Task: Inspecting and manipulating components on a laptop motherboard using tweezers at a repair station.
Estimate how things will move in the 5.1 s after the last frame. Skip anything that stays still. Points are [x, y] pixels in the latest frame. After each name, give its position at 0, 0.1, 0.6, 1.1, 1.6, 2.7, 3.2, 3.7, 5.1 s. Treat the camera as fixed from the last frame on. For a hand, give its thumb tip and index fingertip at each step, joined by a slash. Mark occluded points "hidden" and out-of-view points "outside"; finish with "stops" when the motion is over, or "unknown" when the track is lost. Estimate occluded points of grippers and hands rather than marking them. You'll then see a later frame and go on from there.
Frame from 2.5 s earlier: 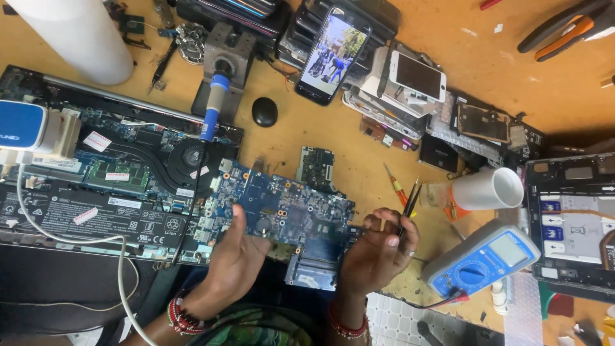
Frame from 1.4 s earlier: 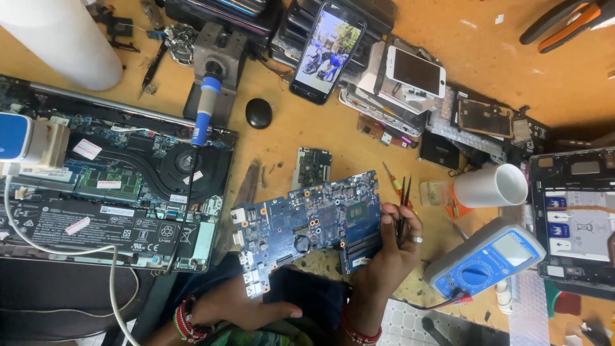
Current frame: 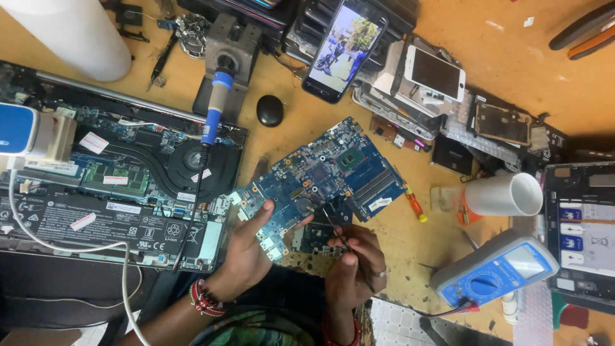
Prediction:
blue laptop motherboard: [317, 180] [319, 176] [313, 170] [312, 169] [310, 167] [313, 169] [316, 173] stops
black tweezers: [348, 248] [347, 247] [342, 240] [340, 239] stops
left hand: [273, 223]/[263, 234] [274, 227]/[273, 207] [268, 214]/[281, 222] [267, 207]/[289, 197] [264, 199]/[293, 187] [265, 202]/[288, 201] [274, 238]/[264, 205] [265, 208]/[284, 208] [276, 242]/[265, 207]
right hand: [348, 253]/[350, 242] [345, 251]/[348, 240] [336, 237]/[338, 227] [334, 232]/[332, 222] [331, 231]/[330, 222] [329, 234]/[327, 227] stops

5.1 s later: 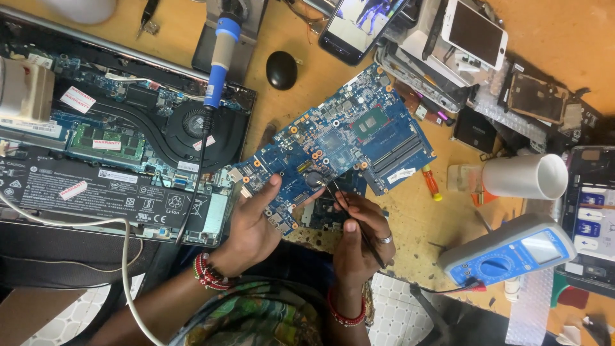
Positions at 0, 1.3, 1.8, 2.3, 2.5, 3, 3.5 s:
left hand: [282, 217]/[273, 182] [278, 201]/[284, 182] [283, 214]/[273, 181] [280, 191]/[283, 157] [277, 177]/[286, 144] [273, 184]/[290, 167] [271, 188]/[288, 174]

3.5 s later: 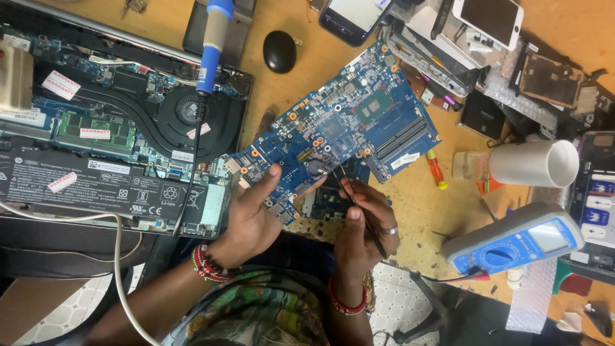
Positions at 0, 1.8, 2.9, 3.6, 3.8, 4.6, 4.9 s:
left hand: [269, 180]/[287, 165] [273, 176]/[284, 149] [279, 172]/[291, 144] [279, 175]/[289, 147] [279, 174]/[290, 146] [277, 167]/[294, 138] [280, 167]/[294, 136]

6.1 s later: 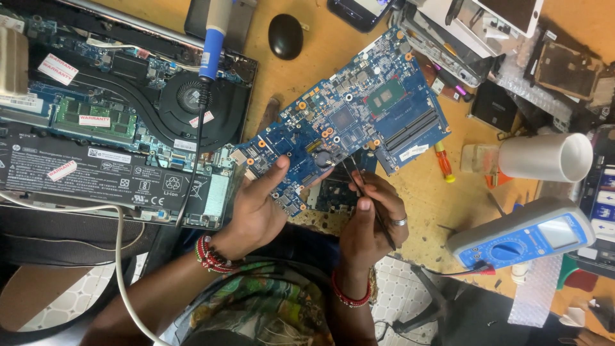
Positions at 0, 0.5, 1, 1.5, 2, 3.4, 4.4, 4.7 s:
blue laptop motherboard: [340, 125] [341, 125] [341, 125] [340, 125] [344, 127] [348, 137] [345, 130] [350, 134]
black tweezers: [369, 203] [369, 202] [370, 202] [370, 201] [372, 202] [373, 206] [385, 202] [375, 202]
left hand: [284, 163]/[293, 132] [281, 167]/[290, 140] [281, 164]/[295, 137] [276, 171]/[290, 145] [287, 167]/[296, 135] [281, 170]/[312, 148] [265, 182]/[306, 154] [289, 206]/[306, 180]
right hand: [365, 198]/[363, 190] [367, 199]/[366, 190] [368, 198]/[366, 188] [368, 198]/[367, 189] [369, 198]/[368, 189] [370, 202]/[371, 193] [387, 209]/[376, 191] [355, 202]/[362, 192]

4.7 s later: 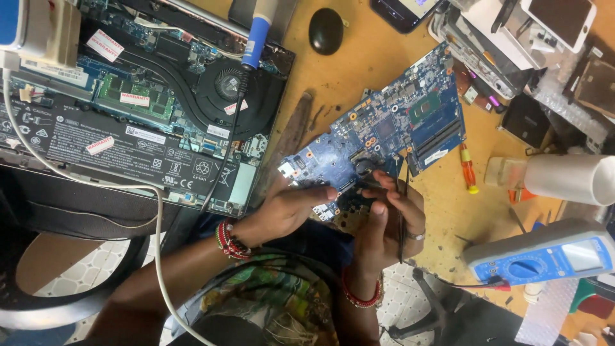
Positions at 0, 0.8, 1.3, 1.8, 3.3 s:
blue laptop motherboard: [380, 136] [400, 173] stops
black tweezers: [402, 207] [354, 224] [354, 222] [354, 219] [357, 217]
left hand: [311, 202]/[329, 178] [302, 182]/[298, 206] [296, 177]/[326, 169] [298, 182]/[325, 184] [303, 185]/[298, 201]
right hand: [381, 204]/[388, 195] [336, 238]/[351, 222] [341, 230]/[348, 216] [341, 227]/[347, 214] [354, 224]/[356, 217]

